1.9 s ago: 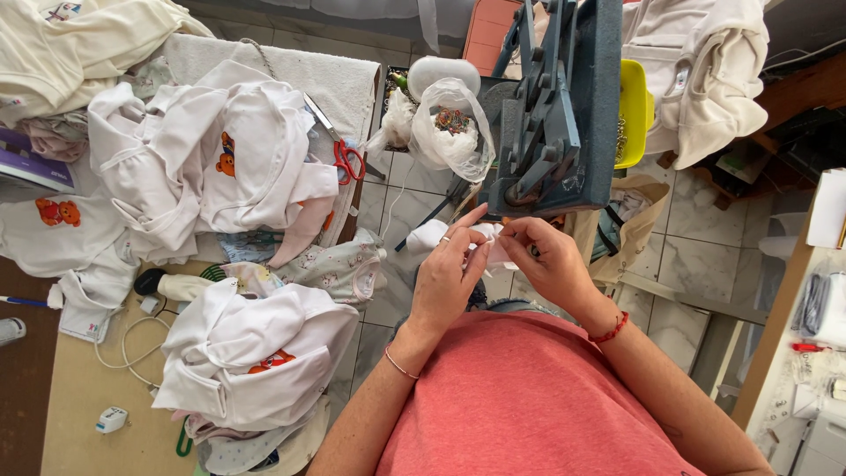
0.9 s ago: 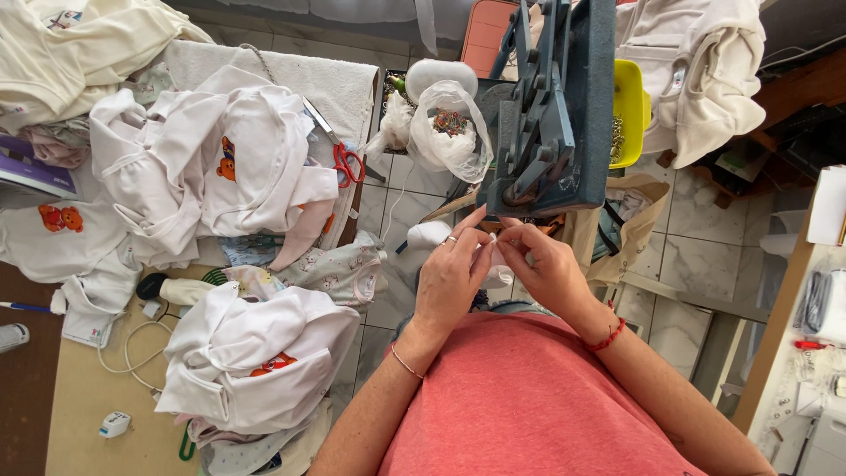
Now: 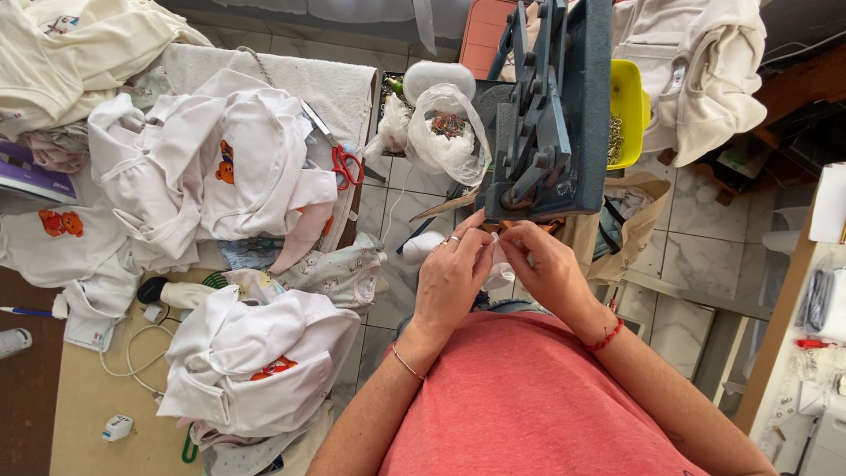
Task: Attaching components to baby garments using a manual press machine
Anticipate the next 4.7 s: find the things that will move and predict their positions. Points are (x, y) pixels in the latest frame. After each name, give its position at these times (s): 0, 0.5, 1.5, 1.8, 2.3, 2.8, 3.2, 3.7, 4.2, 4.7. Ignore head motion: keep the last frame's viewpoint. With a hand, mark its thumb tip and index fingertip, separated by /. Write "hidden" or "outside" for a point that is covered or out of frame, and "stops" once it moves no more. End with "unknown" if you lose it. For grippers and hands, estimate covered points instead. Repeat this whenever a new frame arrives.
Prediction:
white baby bodysuit with teddy bear print: (496, 266) (494, 257) (486, 250) (486, 256) (495, 240) (488, 237) (457, 199) (475, 228) (466, 211) (481, 243)
left hand: (491, 245)/(488, 244) (493, 245)/(490, 244) (486, 247)/(484, 248) (478, 239)/(475, 242) (482, 212)/(478, 217) (479, 206)/(477, 210) (479, 200)/(478, 207) (474, 205)/(477, 208) (480, 233)/(482, 228) (518, 257)/(517, 252)
right hand: (502, 241)/(500, 235) (502, 243)/(499, 237) (498, 242)/(495, 238) (513, 242)/(510, 238) (521, 212)/(515, 206) (540, 224)/(528, 213) (554, 238)/(539, 223) (523, 218)/(516, 208) (531, 243)/(527, 240) (527, 249)/(530, 256)

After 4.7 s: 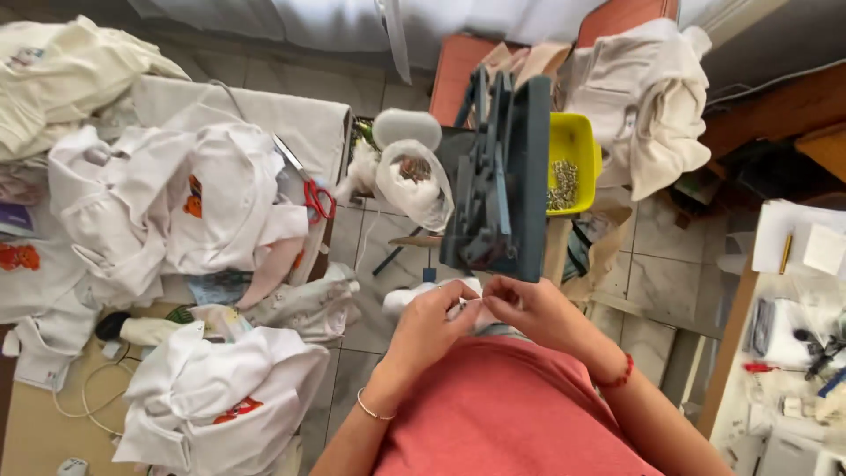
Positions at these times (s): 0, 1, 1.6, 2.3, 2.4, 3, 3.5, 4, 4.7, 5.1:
white baby bodysuit with teddy bear print: (443, 294) (412, 324) (405, 314) (406, 308) (407, 306) (414, 307) (410, 308) (407, 315) (395, 323) (451, 284)
left hand: (477, 308)/(477, 301) (471, 329)/(474, 325) (467, 321)/(470, 317) (466, 319)/(470, 315) (470, 318)/(470, 315) (471, 316)/(474, 313) (469, 319)/(472, 316) (468, 317)/(471, 313) (459, 309)/(464, 306) (447, 265)/(449, 266)
right hand: (486, 300)/(489, 306) (512, 155)/(509, 151) (502, 225)/(490, 215) (476, 272)/(466, 263) (480, 270)/(471, 262) (558, 198)/(561, 192) (561, 197)/(564, 195) (507, 249)/(498, 247) (470, 272)/(464, 281) (476, 262)/(469, 255)

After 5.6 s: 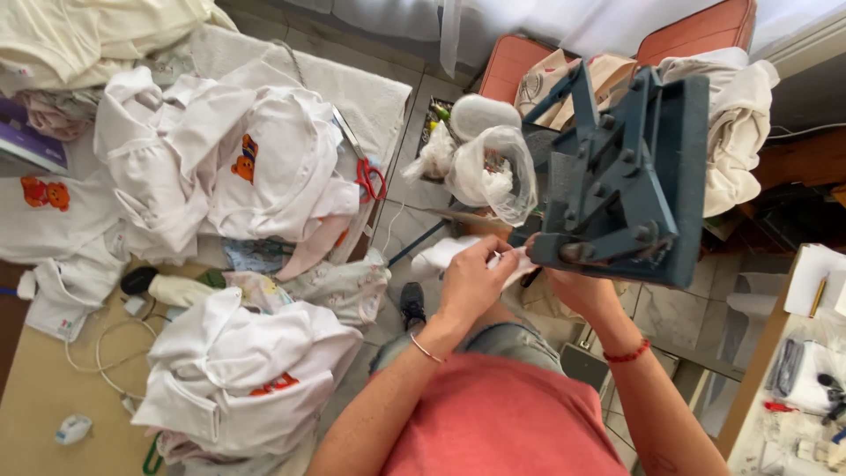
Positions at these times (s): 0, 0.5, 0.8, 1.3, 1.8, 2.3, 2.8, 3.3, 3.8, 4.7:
white baby bodysuit with teddy bear print: (469, 255) (457, 236) (495, 275) (431, 283) (397, 386) (148, 421) (188, 412) (211, 400) (188, 415) (199, 397)
left hand: (516, 252)/(515, 255) (506, 255)/(507, 256) (505, 253)/(506, 254) (495, 302)/(500, 299) (309, 430)/(316, 419) outside (138, 443)/(116, 432) (181, 455)/(191, 440) (198, 469)/(203, 464) (212, 427)/(204, 430)
right hand: (539, 261)/(535, 245) (546, 273)/(539, 253) (548, 260)/(540, 234) (501, 337)/(507, 305) (438, 321)/(443, 317) outside (221, 396)/(249, 364) (242, 347)/(247, 331) (229, 422)/(227, 422) (227, 351)/(251, 336)

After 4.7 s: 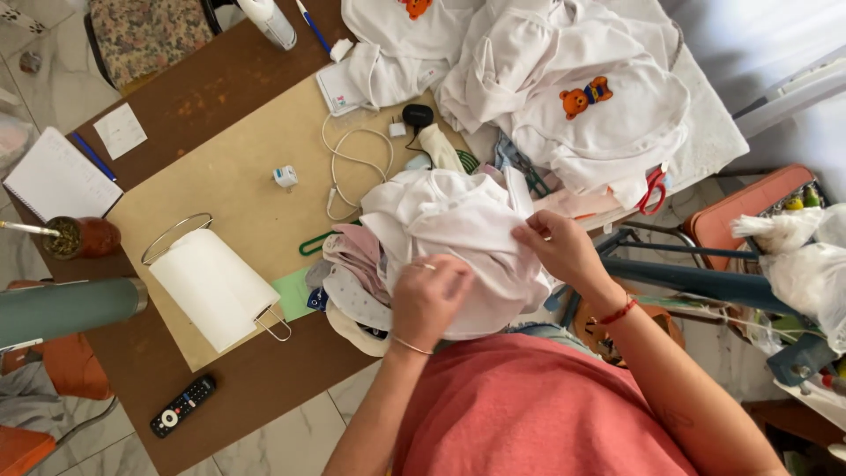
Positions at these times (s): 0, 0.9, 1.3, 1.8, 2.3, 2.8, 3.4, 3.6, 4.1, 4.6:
white baby bodysuit with teddy bear print: (469, 245) (457, 233) (467, 248) (462, 240) (451, 238) (449, 247) (448, 247) (447, 247) (446, 241) (448, 238)
left hand: (471, 276)/(469, 273) (541, 267)/(523, 289) (402, 227)/(402, 228) (399, 220)/(388, 207) (433, 305)/(430, 313) (448, 321)/(447, 331) (407, 296)/(404, 276) (392, 296)/(403, 287) (434, 319)/(450, 297) (454, 321)/(461, 312)
right hand: (516, 230)/(529, 233) (534, 261)/(534, 269) (543, 232)/(540, 258) (546, 181)/(546, 176) (497, 303)/(477, 291) (502, 316)/(481, 308) (497, 318)/(477, 302) (497, 311)/(479, 303) (486, 316)/(479, 302) (487, 315)/(479, 305)

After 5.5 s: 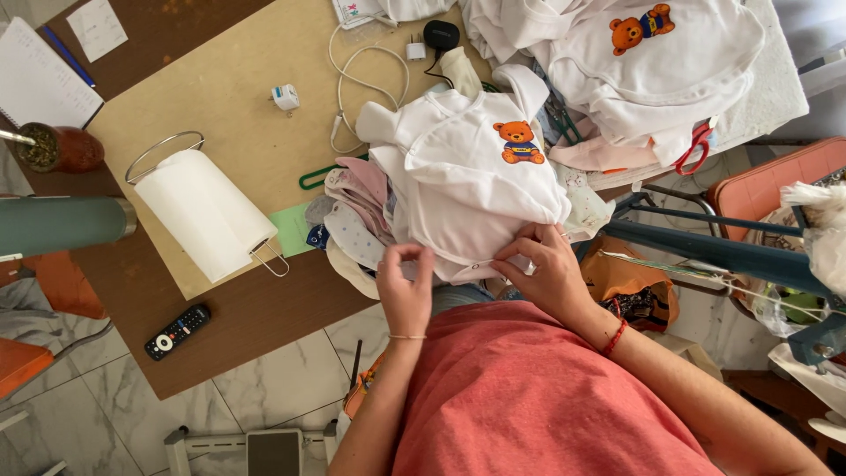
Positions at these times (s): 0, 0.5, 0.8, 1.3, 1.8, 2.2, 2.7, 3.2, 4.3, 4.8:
small orange marking pencil: (615, 171) (615, 171) (615, 171) (615, 171) (615, 171) (615, 170) (565, 244) (492, 261) hidden (502, 267)
left hand: (432, 248)/(424, 251) (401, 228)/(400, 234) (409, 228)/(405, 231) (465, 267)/(458, 277) (479, 264)/(478, 269) (477, 264)/(477, 269) (474, 265)/(474, 272) stops
right hand: (496, 262)/(500, 257) (497, 263)/(500, 256) (497, 263)/(503, 255) (498, 262)/(506, 257) (547, 247)/(553, 250) (622, 173)/(620, 170) (549, 248)/(552, 241) (485, 266)/(484, 259) (501, 278)/(496, 268) (486, 273)/(488, 266)

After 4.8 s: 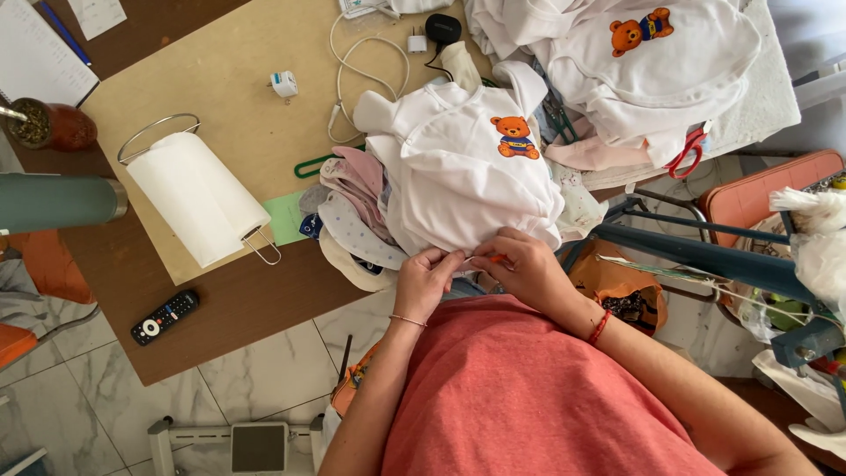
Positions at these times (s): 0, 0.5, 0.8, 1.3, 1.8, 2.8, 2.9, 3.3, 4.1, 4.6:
small orange marking pencil: (492, 257) (492, 248) (483, 251) (481, 249) (503, 242) (501, 250) (508, 251) (525, 255) (509, 247) (509, 248)
right hand: (476, 262)/(478, 256) (494, 255)/(484, 251) (481, 253)/(475, 248) (478, 259)/(474, 252) (505, 243)/(493, 235) (477, 259)/(482, 250) (483, 258)/(488, 248) (505, 259)/(508, 254) (505, 244)/(502, 246) (512, 246)/(510, 250)

